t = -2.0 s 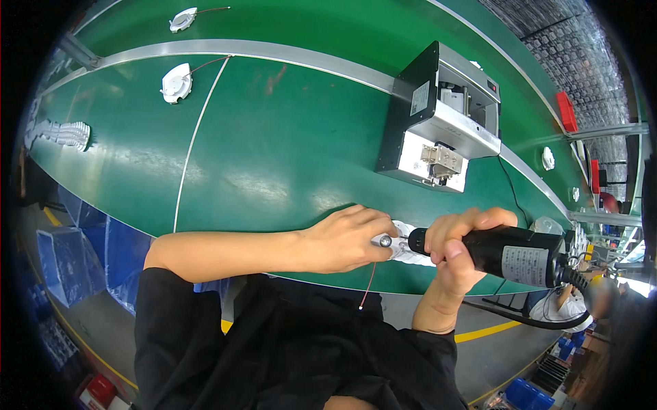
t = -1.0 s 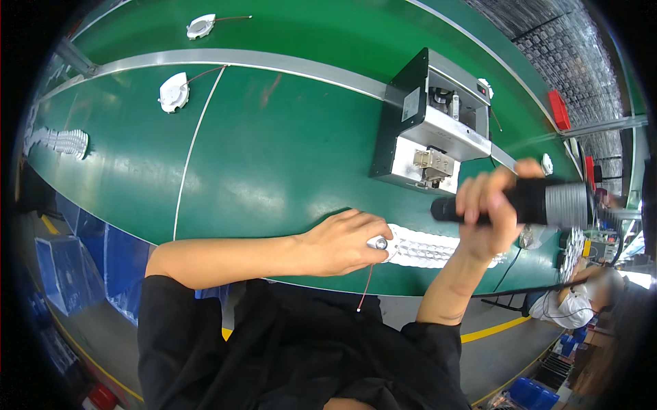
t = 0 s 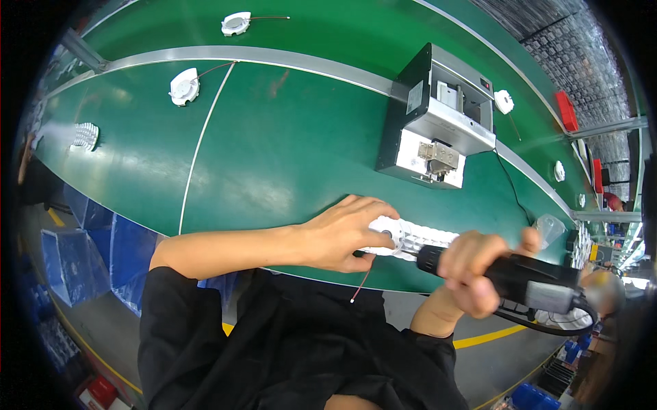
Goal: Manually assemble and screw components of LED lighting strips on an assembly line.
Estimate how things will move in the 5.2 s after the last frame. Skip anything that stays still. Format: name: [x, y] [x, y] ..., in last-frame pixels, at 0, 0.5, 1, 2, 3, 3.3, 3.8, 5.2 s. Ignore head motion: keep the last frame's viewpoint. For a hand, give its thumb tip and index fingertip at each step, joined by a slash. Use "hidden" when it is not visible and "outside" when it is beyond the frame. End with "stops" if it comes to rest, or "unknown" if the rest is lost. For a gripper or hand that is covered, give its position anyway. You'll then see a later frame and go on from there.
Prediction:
black electric screwdriver: [505, 275] [521, 253] [521, 258] [522, 249] [540, 174] [524, 162] [495, 234] [495, 257]
white round LED module with wire: [384, 236] [515, 116] stops
white round LED module with wire: [236, 24] [236, 24] [278, 46] [398, 242] [405, 240] [395, 235] [393, 234] [388, 234]
left hand: [364, 256]/[389, 244] [288, 45]/[276, 11] [272, 62]/[264, 29] [379, 260]/[393, 250] stops
right hand: [474, 280]/[529, 222] [491, 251]/[537, 201] [496, 251]/[538, 204] [497, 242]/[537, 191] [523, 154]/[547, 123] [495, 149]/[518, 123] [459, 228]/[494, 203] [466, 252]/[500, 223]

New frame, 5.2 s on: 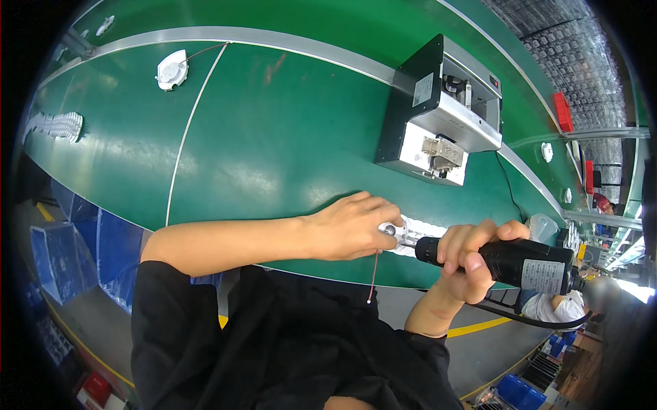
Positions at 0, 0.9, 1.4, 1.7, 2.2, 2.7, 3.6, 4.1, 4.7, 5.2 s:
black electric screwdriver: [500, 261] [525, 276] [518, 264] [523, 272] [526, 274] [527, 271] [535, 158] [545, 182] [506, 236] [483, 246]
white round LED module with wire: [389, 232] [363, 223] [432, 43] stops
white round LED module with wire: [172, 70] [172, 70] [173, 66] [160, 85] [370, 218] [401, 238] [387, 232] stops
left hand: [378, 252]/[387, 247] [339, 223]/[382, 206] [193, 72]/[165, 50] [169, 96]/[153, 50] [334, 230]/[361, 203] [374, 252]/[396, 248] [367, 247]/[383, 243] [371, 247]/[383, 242] stops
right hand: [472, 255]/[506, 226] [509, 279]/[555, 236] [491, 263]/[530, 223] [496, 267]/[534, 229] [490, 270]/[532, 230] [492, 267]/[534, 224] [515, 135]/[534, 116] [534, 159]/[557, 132] [473, 228]/[507, 200] [431, 235]/[469, 213]

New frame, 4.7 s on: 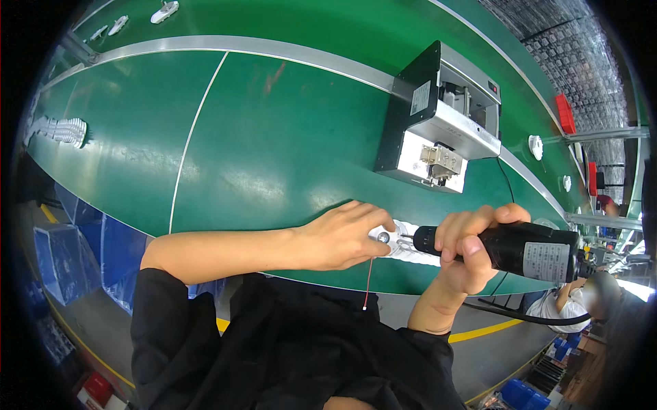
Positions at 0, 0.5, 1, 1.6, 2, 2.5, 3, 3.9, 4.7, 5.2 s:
black electric screwdriver: [503, 247] [480, 256] [533, 165] [486, 264] [472, 289] [527, 270] [522, 267] [525, 263] [544, 240] [535, 164]
white round LED module with wire: [383, 239] [382, 238] [384, 238] [385, 238] [383, 236] [353, 114] [514, 128] stops
white round LED module with wire: [164, 11] [164, 11] [164, 11] [164, 11] [164, 11] [164, 11] [232, 5] [334, 176] [431, 263] [409, 261]
left hand: [373, 256]/[382, 252] [375, 256]/[382, 252] [372, 256]/[383, 251] [374, 257]/[381, 253] [366, 256]/[383, 251] [331, 130]/[353, 82] [235, 15]/outside [296, 184]/[310, 168] [379, 258]/[392, 253] [373, 260]/[378, 254]
right hand: [470, 238]/[505, 210] [428, 245]/[466, 224] [518, 147]/[538, 120] [454, 262]/[489, 233] [426, 275]/[464, 259] [502, 270]/[542, 237] [490, 263]/[526, 236] [495, 258]/[529, 218] [526, 229]/[559, 186] [501, 145]/[525, 126]

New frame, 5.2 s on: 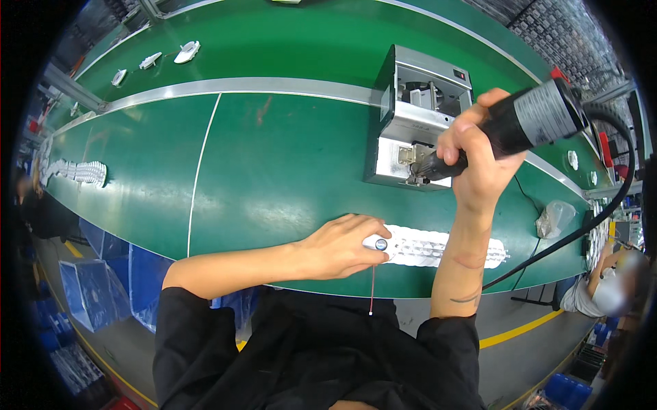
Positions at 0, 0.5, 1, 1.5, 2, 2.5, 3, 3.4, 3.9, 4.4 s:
black electric screwdriver: [503, 131] [482, 235] [463, 242] [503, 140] [481, 254] [462, 285] [518, 251] [507, 238] [512, 245] [520, 248]
white round LED module with wire: [380, 245] [367, 239] [369, 239] [371, 242] [366, 241] [369, 242] [319, 155] [345, 35] stops
white round LED module with wire: [187, 51] [187, 51] [187, 51] [187, 51] [187, 51] [187, 51] [187, 51] [268, 39] [293, 139] [406, 251]
left hand: [377, 264]/[381, 258] [373, 264]/[383, 259] [373, 264]/[383, 260] [377, 263]/[383, 259] [373, 264]/[385, 260] [368, 267]/[385, 261] [315, 178]/[341, 140] [278, 51]/[267, 38] [282, 134]/[284, 128] [369, 264]/[387, 254]
right hand: [463, 123]/[483, 97] [440, 232]/[476, 199] [411, 239]/[439, 209] [478, 125]/[498, 96] [445, 254]/[481, 219] [409, 273]/[444, 256] [496, 260]/[543, 206] [472, 244]/[512, 196] [476, 246]/[512, 201] [481, 248]/[518, 201]

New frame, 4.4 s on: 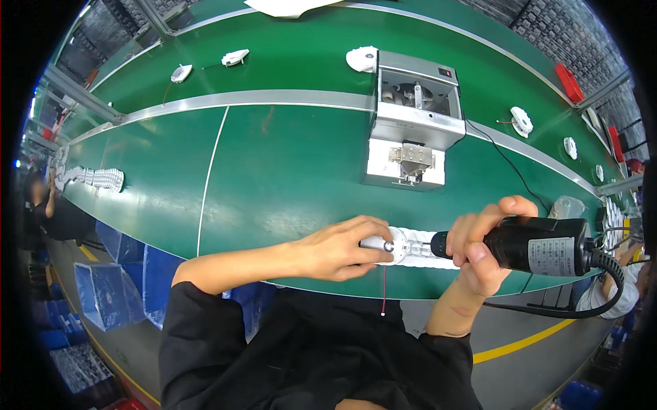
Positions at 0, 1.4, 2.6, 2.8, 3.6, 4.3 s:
black electric screwdriver: [513, 244] [494, 242] [481, 216] [471, 243] [508, 261] [524, 239]
white round LED module with wire: [388, 246] [392, 241] [366, 236] [365, 235] [354, 230] [211, 61]
white round LED module with wire: [181, 73] [181, 73] [181, 73] [181, 73] [181, 73] [284, 49]
left hand: [370, 266]/[387, 256] [391, 270]/[407, 262] [381, 263]/[387, 258] [380, 263]/[387, 258] [361, 257]/[381, 242] [316, 68]/[297, 40]
right hand: [471, 245]/[510, 195] [453, 239]/[488, 210] [445, 209]/[481, 167] [433, 245]/[470, 207] [483, 266]/[535, 207] [489, 245]/[531, 203]

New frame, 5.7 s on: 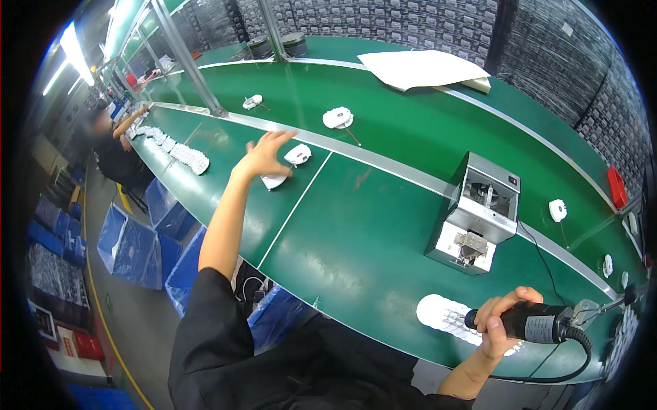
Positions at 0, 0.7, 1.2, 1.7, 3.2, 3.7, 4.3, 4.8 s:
black electric screwdriver: [519, 322] [528, 317] [527, 326] [536, 279] [491, 287] [523, 233] [485, 308] [483, 308]
white round LED module with wire: [298, 155] [404, 280] [431, 309] [430, 310] [423, 303] stops
left hand: [289, 179]/[292, 136] [396, 294]/[423, 268] [420, 329]/[433, 320] [419, 325]/[431, 319] [414, 317]/[423, 312] [412, 318]/[424, 312] [415, 318]/[422, 312] [407, 316]/[423, 311]
right hand: [489, 315]/[521, 283] [498, 313]/[535, 281] [495, 322]/[534, 291] [520, 264]/[555, 232] [458, 286]/[490, 260] [504, 224]/[524, 199] [456, 302]/[489, 286] [453, 309]/[488, 282]

